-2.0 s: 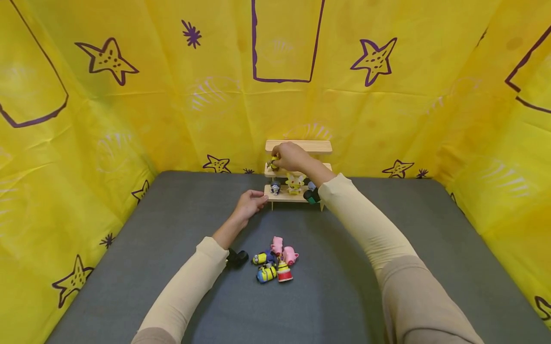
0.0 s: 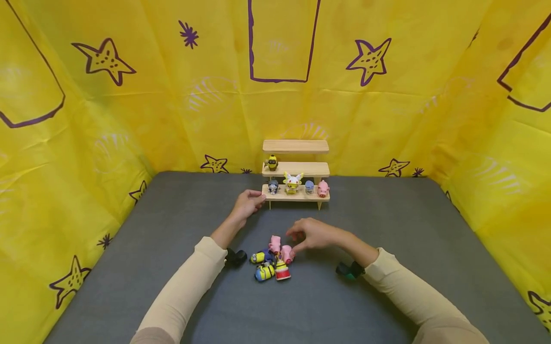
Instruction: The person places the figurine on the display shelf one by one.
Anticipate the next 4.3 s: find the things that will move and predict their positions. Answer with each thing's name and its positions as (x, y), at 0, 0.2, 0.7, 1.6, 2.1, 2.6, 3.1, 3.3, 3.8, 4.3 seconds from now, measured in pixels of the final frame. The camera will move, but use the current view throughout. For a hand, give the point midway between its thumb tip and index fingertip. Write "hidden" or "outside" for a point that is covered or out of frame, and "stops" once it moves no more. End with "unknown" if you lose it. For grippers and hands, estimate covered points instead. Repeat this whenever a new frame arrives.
pink pig figurine: (287, 253) (287, 253) (286, 251) (285, 248) (286, 244) (291, 227) (294, 208) (295, 200) (296, 180) (297, 167)
right hand: (286, 248) (285, 256) (281, 257) (280, 253) (280, 246) (286, 229) (290, 211) (291, 202) (292, 183) (290, 169)

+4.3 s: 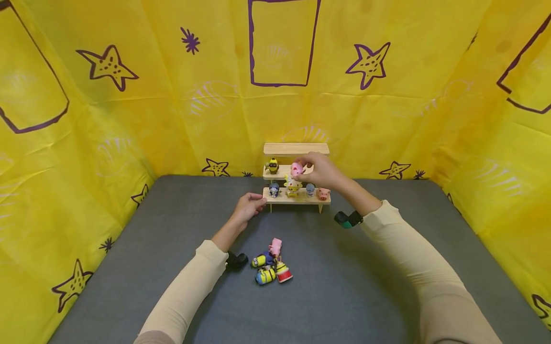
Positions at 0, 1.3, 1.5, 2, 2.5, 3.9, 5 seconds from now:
right hand: (291, 171) (288, 168) (288, 169) (291, 157) (283, 194) (269, 251) (280, 250)

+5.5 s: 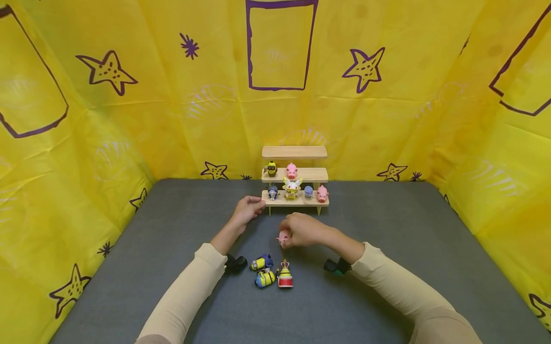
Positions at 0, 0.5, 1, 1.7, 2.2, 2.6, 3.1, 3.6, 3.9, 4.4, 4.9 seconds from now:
pink pig figurine: (283, 238) (283, 228) (287, 206) (301, 178) (308, 172) stops
right hand: (278, 243) (278, 231) (281, 209) (296, 181) (304, 172) (307, 169) (308, 172) (310, 173) (297, 197) (287, 228) (281, 259)

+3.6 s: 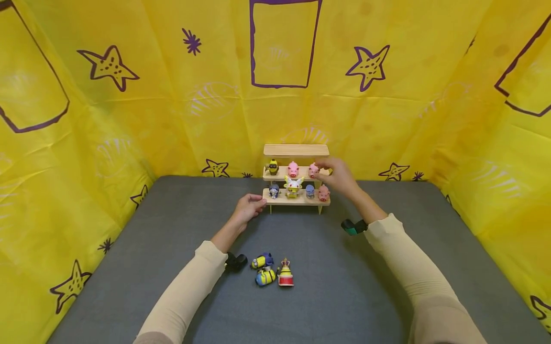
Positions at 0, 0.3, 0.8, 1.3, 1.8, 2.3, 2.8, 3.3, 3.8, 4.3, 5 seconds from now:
right hand: (312, 171) (299, 196) (288, 227) (282, 258) (279, 271) (279, 273) (280, 274) (283, 276) (283, 264) (283, 268) (283, 262)

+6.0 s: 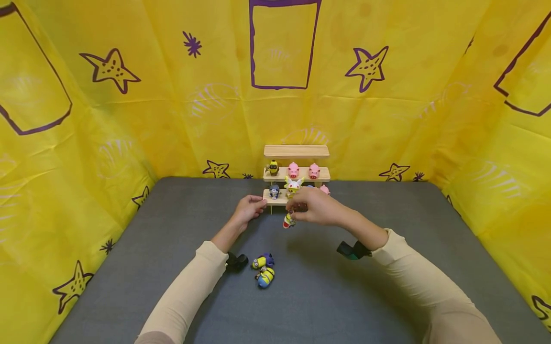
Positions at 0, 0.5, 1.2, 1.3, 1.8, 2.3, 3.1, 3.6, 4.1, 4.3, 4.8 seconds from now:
minion figurine with crown and red cape: (288, 220) (289, 183) (286, 151) (284, 149) (277, 145) stops
right hand: (286, 216) (286, 178) (280, 145) (279, 142) (271, 138) (270, 137) (269, 135) (281, 136) (280, 156) (277, 175) (266, 224)

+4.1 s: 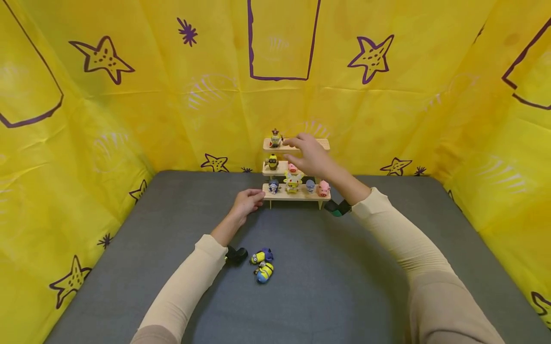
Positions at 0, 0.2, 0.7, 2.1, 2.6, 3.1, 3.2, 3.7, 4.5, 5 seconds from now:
minion figurine in dark blue outfit: (261, 256) (261, 256) (261, 256) (265, 261) (269, 262) (272, 265) (272, 264) (269, 246) (274, 210) (282, 190)
right hand: (280, 151) (277, 170) (265, 220) (262, 264) (266, 267) (270, 269) (270, 268) (266, 250) (270, 213) (279, 192)

